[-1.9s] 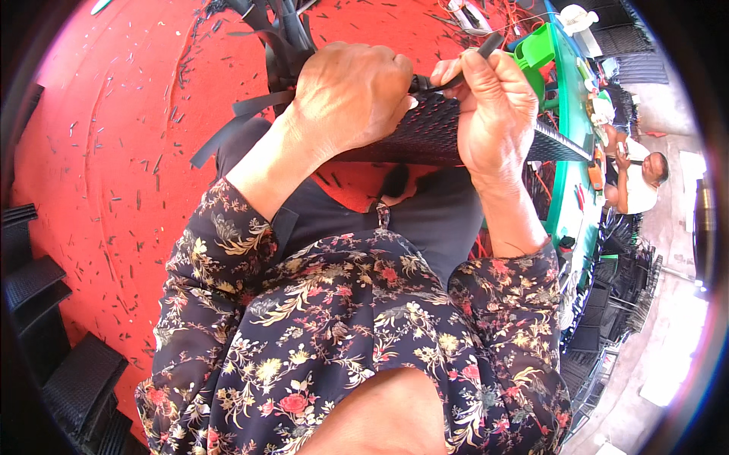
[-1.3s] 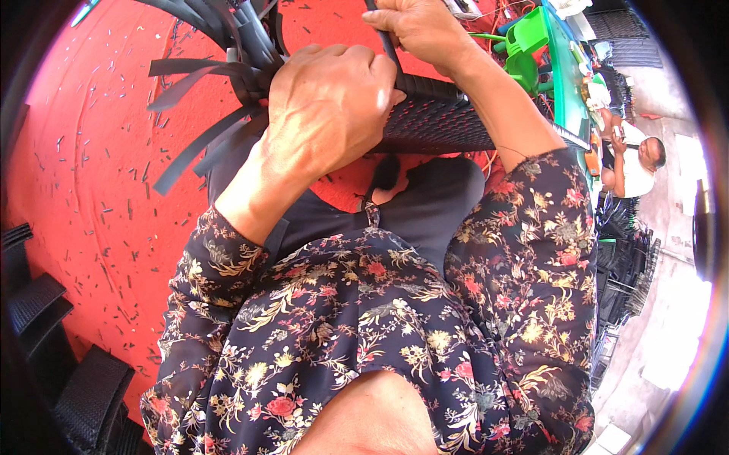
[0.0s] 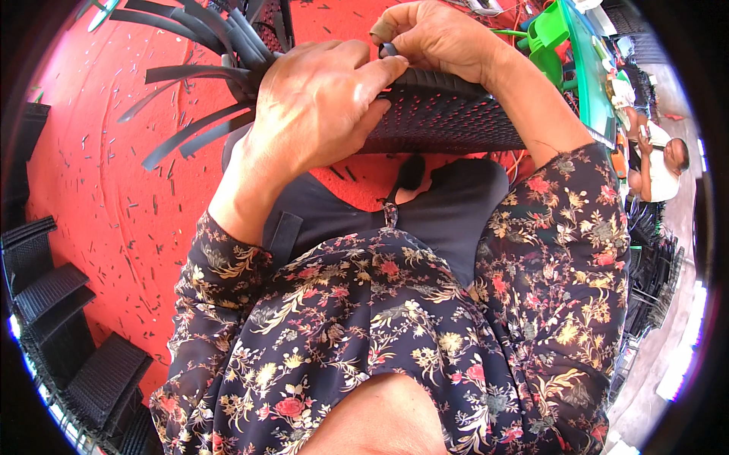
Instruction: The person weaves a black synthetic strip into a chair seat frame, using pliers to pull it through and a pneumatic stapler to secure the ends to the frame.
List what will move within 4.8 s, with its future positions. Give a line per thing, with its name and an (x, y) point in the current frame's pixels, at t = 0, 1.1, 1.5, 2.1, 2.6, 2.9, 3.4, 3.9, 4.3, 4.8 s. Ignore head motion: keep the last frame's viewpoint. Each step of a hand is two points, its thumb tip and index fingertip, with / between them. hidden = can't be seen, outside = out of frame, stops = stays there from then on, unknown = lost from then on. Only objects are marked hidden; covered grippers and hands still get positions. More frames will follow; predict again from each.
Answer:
black woven chair frame: (439, 114) (422, 124) (425, 120) (433, 115) (446, 117) (458, 109) (437, 102) (439, 95) (425, 102) (414, 108)
grey pneumatic stapler: (579, 261) (579, 261) (579, 261) (579, 261) (579, 261) (579, 261) (578, 265) (570, 266) (625, 250) (478, 174)
black synthetic strip: (387, 50) (391, 76) (394, 68) (385, 50) hidden hidden hidden hidden hidden hidden
left hand: (375, 96)/(399, 61) (372, 87)/(378, 63) (381, 87)/(369, 72) (378, 88)/(383, 66) (332, 51)/(336, 35) (337, 36)/(343, 21) (325, 36)/(326, 22) (383, 65)/(371, 51) (365, 80)/(359, 62) (389, 76)/(386, 58)
right hand: (391, 54)/(372, 46) (405, 92)/(413, 90) (410, 55)/(417, 49) (386, 58)/(381, 55) (546, 200)/(563, 189) (571, 289)/(575, 287) (559, 248)/(564, 256) (567, 253)/(563, 258) (620, 257)/(623, 237) (519, 226)/(516, 168)

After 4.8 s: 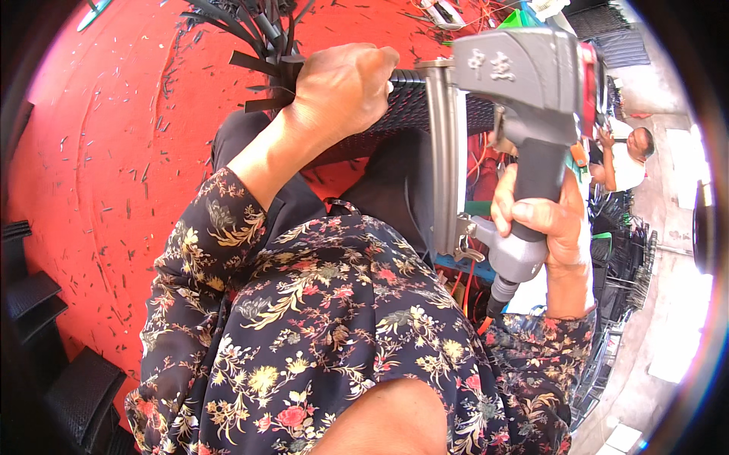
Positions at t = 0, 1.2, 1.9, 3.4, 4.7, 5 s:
black woven chair frame: (408, 111) (404, 129) (431, 115) (412, 103) (429, 108) (444, 128)
grey pneumatic stapler: (526, 131) (527, 165) (562, 237) (545, 247) stops
wooden-handled hammer: hidden hidden hidden (567, 246) (590, 239) (522, 367)
left hand: (386, 81)/(386, 64) (394, 96)/(397, 77) (342, 73)/(341, 65) (339, 80)/(347, 44) (393, 77)/(395, 14) (354, 36)/(357, 2)
right hand: (517, 205)/(505, 159) (524, 179)/(517, 190) (548, 238)/(570, 234) (559, 257)/(574, 244) (592, 243)/(603, 230) (522, 362)/(529, 360)

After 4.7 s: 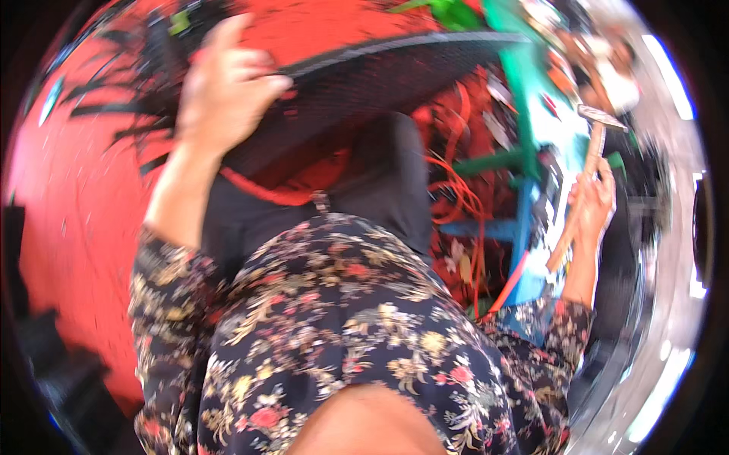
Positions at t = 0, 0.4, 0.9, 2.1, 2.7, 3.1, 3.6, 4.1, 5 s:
black woven chair frame: (347, 93) (390, 103) (362, 76) (333, 94) (321, 109) (320, 108) (384, 93) (360, 100) (329, 113)
yellow-handled pliers: hidden (544, 301) hidden (467, 100) (354, 69) (339, 65) (567, 166) (542, 315) hidden
wooden-handled hammer: (587, 171) (559, 319) (570, 298) hidden hidden hidden hidden hidden hidden
black synthetic strip: hidden (266, 51) (210, 56) (265, 55) (273, 66) (276, 70) hidden hidden hidden
left hand: (299, 79)/(276, 19) (250, 57)/(244, 23) (204, 67)/(204, 40) (263, 59)/(265, 45) (271, 59)/(276, 52) (272, 59)/(274, 52) (291, 147)/(285, 144) (228, 92)/(249, 28) (283, 91)/(277, 58)
right hand: (589, 175)/(599, 156) (557, 313)/(565, 310) (557, 242)/(566, 250) (481, 149)/(464, 82) (399, 70)/(345, 41) (379, 53)/(327, 40) (551, 174)/(564, 157) (560, 269)/(567, 265) (294, 71)/(290, 56)

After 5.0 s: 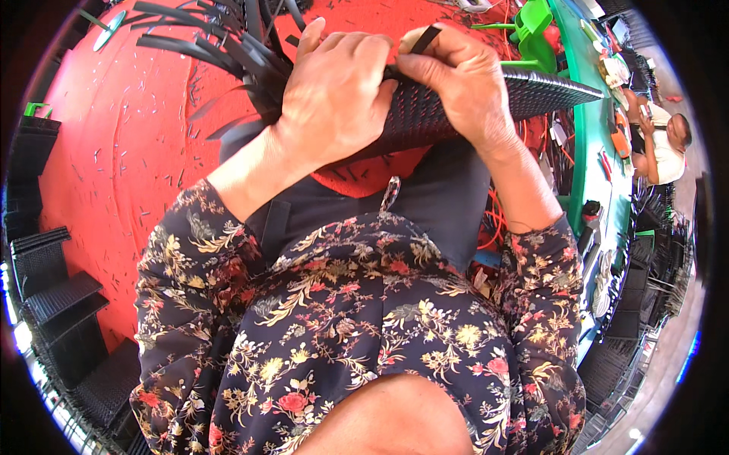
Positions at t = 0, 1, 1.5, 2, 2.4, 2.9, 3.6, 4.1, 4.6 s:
black woven chair frame: (424, 111) (456, 92) (450, 101) (451, 105) (437, 106) (444, 107) (451, 106) (451, 106) (445, 107)
black synthetic strip: (424, 41) (415, 34) (386, 46) (400, 48) (417, 52) (406, 46) (396, 50) (398, 53) (394, 64)
left hand: (382, 78)/(386, 44) (410, 89)/(396, 65) (386, 81)/(408, 57) (392, 84)/(406, 62) (389, 83)/(380, 63) (402, 88)/(383, 71) (385, 89)/(407, 65) (386, 110)/(409, 67) (377, 107)/(407, 70)
right hand: (400, 62)/(398, 46) outside/(410, 11) (373, 42)/(373, 40) (390, 52)/(367, 38) (412, 9)/outside outside (406, 48)/(372, 29) (399, 54)/(381, 53) (395, 76)/(377, 73)

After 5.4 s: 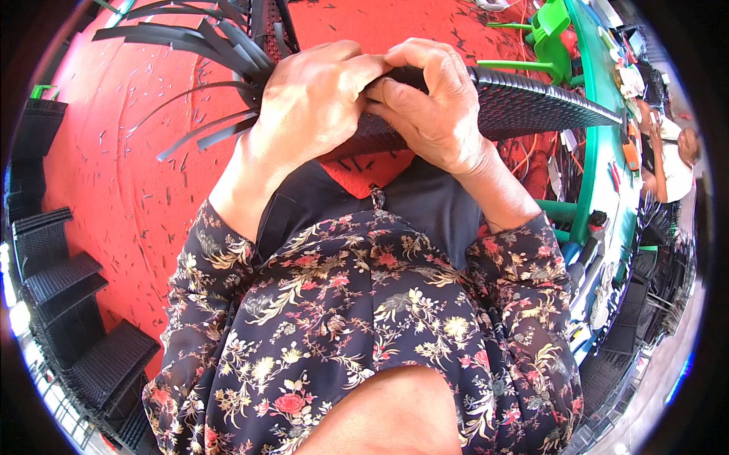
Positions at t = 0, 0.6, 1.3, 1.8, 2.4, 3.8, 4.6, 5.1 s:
black woven chair frame: (490, 108) (410, 109) (435, 110) (419, 105) (433, 79) (415, 83) (419, 87) (438, 91)
grey pneumatic stapler: (591, 245) (591, 245) (591, 245) (591, 245) (591, 245) (566, 102) (519, 69) (554, 100)
black synthetic strip: (382, 80) (382, 74) (366, 55) hidden hidden hidden hidden hidden
left hand: (360, 90)/(377, 66) (379, 88)/(364, 74) (376, 85)/(379, 66) (363, 67)/(363, 51) (331, 31)/(328, 18) (368, 49)/(376, 41) (375, 55)/(392, 40) (401, 59)/(419, 44)
right hand: (387, 102)/(391, 85) (399, 62)/(394, 54) (378, 53)/(376, 57) (472, 82)/(484, 50) (535, 70)/(552, 51) (552, 225)/(546, 160) (538, 174)/(530, 138) (567, 177)/(564, 174)

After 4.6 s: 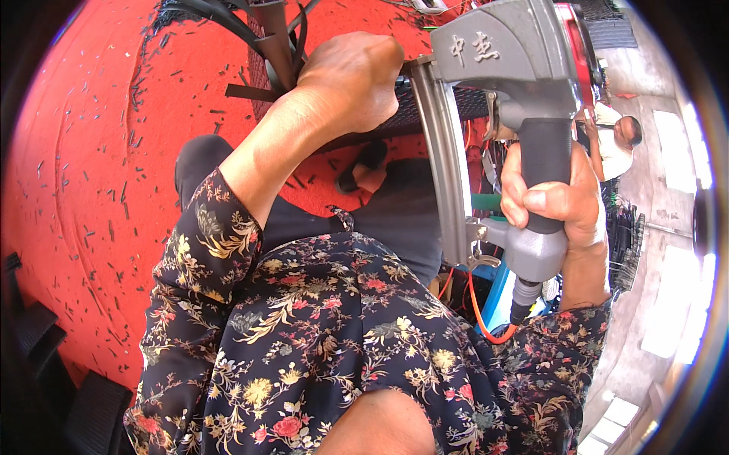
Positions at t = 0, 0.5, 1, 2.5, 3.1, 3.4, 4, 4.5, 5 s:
black woven chair frame: (404, 111) (419, 115) (401, 120) (397, 98) (401, 103) (418, 99) (399, 105) (419, 95) (422, 105)
grey pneumatic stapler: (526, 125) (544, 146) (536, 149) (530, 255) stops
yellow-handled pliers: (508, 346) (508, 346) (508, 346) (508, 346) (508, 346) (552, 216) (417, 75) (561, 223) hidden
left hand: (367, 79)/(382, 66) (391, 85)/(409, 73) (378, 71)/(411, 27) (263, 32)/(264, 5) (311, 56)/(312, 18) (313, 51)/(355, 2) (341, 59)/outside (331, 46)/outside (360, 38)/outside
right hand: (528, 194)/(513, 164) (543, 193)/(534, 188) (531, 174)/(517, 172) (528, 328)/(533, 339) (506, 355)/(521, 345) (536, 233)/(560, 205) (459, 102)/(449, 52) (546, 225)/(557, 219) (532, 244)/(540, 235)

